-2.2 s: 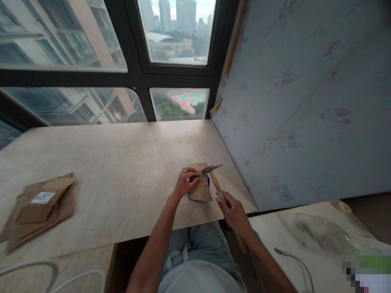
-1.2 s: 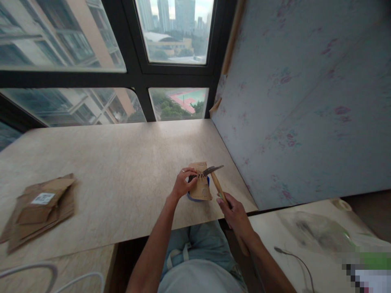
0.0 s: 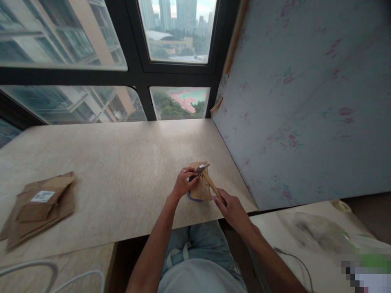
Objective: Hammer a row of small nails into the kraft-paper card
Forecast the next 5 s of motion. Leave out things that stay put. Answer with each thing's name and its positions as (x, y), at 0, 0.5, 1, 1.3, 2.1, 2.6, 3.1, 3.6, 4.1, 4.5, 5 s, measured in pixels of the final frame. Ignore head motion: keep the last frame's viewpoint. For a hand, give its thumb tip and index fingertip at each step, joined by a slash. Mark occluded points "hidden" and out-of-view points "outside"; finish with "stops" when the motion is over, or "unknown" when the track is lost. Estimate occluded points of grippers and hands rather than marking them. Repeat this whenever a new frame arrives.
small hammer with wooden handle: (217, 193) (218, 193) (222, 193) (223, 194) (221, 193) (220, 193) (224, 194) (238, 205) (237, 215) (245, 216) (258, 221)
kraft-paper card with row of nails: (200, 181) (200, 181) (200, 181) (200, 181) (200, 181) (200, 181) (200, 181) (200, 181) (200, 181) (201, 180) (215, 182)
left hand: (197, 177)/(198, 177) (197, 177)/(198, 176) (199, 178)/(199, 173) (201, 177)/(201, 174) (199, 177)/(200, 176) (199, 178)/(199, 176) (200, 179)/(200, 175) (191, 183)/(188, 173) (194, 198)/(194, 207) (198, 196)/(197, 206) (207, 199)/(208, 207)
right hand: (214, 197)/(210, 192) (215, 197)/(211, 192) (219, 196)/(215, 194) (219, 195)/(215, 195) (216, 196)/(213, 194) (217, 197)/(213, 194) (220, 196)/(217, 193) (233, 204)/(230, 203) (231, 215)/(230, 221) (242, 216)/(240, 226) (255, 223)/(252, 232)

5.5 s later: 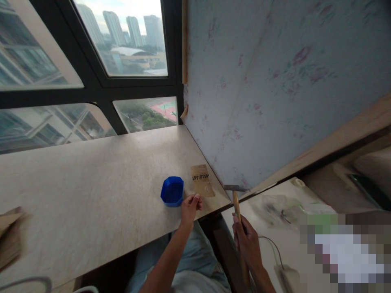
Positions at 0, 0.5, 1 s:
small hammer with wooden handle: (238, 216) (233, 216) (215, 215)
left hand: (200, 194)/(201, 200) (204, 189)/(205, 195) (188, 208)/(192, 213)
right hand: (235, 219)/(231, 221) (231, 219)/(227, 219) (214, 223)/(211, 214)

